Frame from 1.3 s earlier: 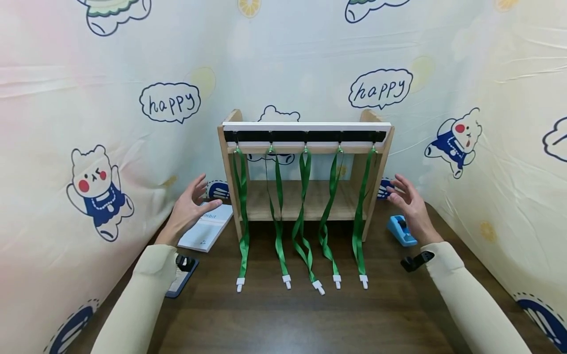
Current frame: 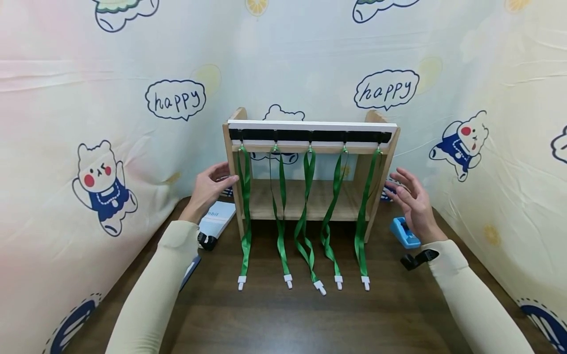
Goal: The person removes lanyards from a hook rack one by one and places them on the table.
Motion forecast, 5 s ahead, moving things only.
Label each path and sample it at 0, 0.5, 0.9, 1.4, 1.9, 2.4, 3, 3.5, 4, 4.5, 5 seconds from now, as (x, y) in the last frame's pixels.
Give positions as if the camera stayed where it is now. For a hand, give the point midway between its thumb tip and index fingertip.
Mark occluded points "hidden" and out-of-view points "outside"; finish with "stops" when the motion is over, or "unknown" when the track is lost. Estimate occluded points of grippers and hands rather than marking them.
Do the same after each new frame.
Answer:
right hand: (391, 178) (392, 175) (389, 173) (381, 167) (374, 159) (368, 157) (365, 154) (362, 154) (364, 156) (366, 157) (374, 154)

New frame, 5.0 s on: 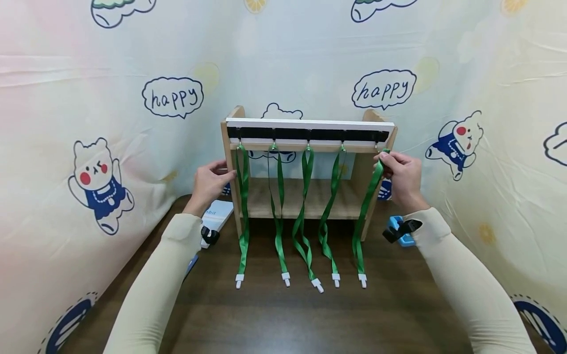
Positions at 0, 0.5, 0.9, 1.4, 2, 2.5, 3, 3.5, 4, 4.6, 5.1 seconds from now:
green lanyard with white clip: (363, 213) (375, 209) (388, 212) (391, 222) (388, 240) (380, 249) (379, 253) (380, 255) stops
right hand: (371, 153) (390, 150) (409, 155) (405, 174) (383, 200) (373, 211) (376, 217) (374, 222) (375, 225) (375, 234) (376, 234)

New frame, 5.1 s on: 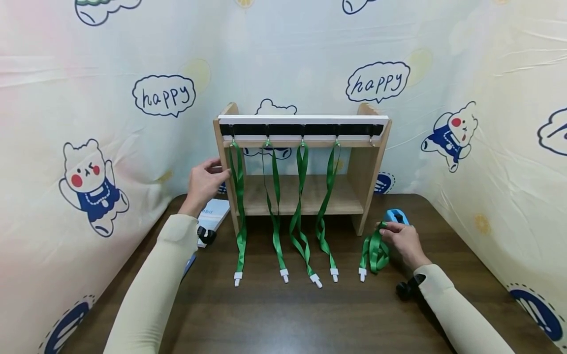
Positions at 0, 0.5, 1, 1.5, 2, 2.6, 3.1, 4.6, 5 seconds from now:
right hand: (372, 228) (375, 223) (374, 221) (376, 217) (379, 212) (379, 202) (380, 190) (349, 156) (341, 153)

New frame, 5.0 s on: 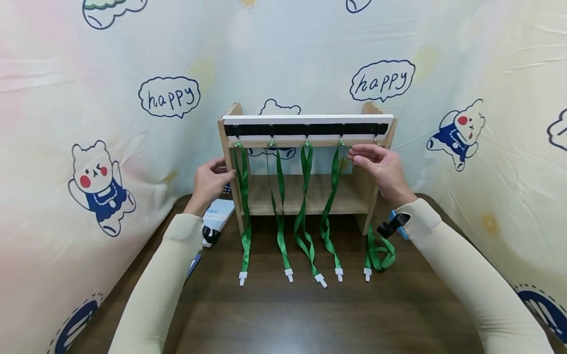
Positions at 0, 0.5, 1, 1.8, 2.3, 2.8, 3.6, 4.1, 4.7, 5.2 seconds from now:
green lanyard with white clip: (327, 210) (327, 210) (327, 210) (325, 211) (325, 211) (326, 211) (329, 212) (330, 212) (336, 212) (346, 215)
right hand: (346, 153) (339, 150) (335, 150) (331, 149) (324, 148) (326, 145) (327, 149) (329, 149) (343, 149) (354, 160)

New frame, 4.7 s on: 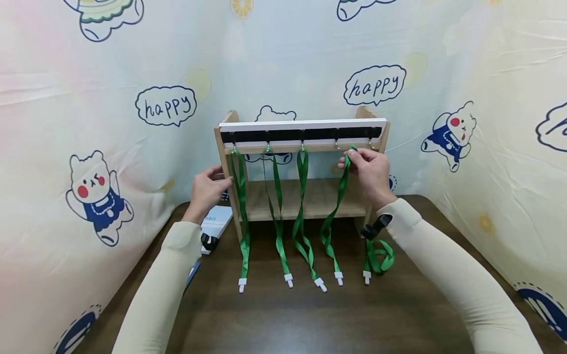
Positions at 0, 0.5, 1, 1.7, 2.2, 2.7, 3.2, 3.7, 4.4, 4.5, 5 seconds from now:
green lanyard with white clip: (333, 214) (342, 218) (351, 233) (343, 249) (340, 252) (336, 255) (334, 256) (334, 256) (335, 257) stops
right hand: (338, 152) (349, 163) (355, 181) (345, 204) (329, 221) (329, 237) (329, 246) (329, 247) (337, 244) (337, 244) (338, 239)

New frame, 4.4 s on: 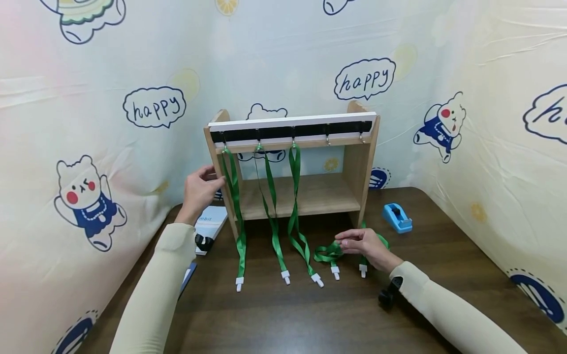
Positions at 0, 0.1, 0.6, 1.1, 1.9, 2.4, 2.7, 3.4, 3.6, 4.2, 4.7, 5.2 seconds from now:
right hand: (331, 240) (332, 239) (332, 235) (337, 217) (329, 162) (321, 153) (314, 153) (298, 153) (294, 153) (285, 152) (279, 153) (274, 150)

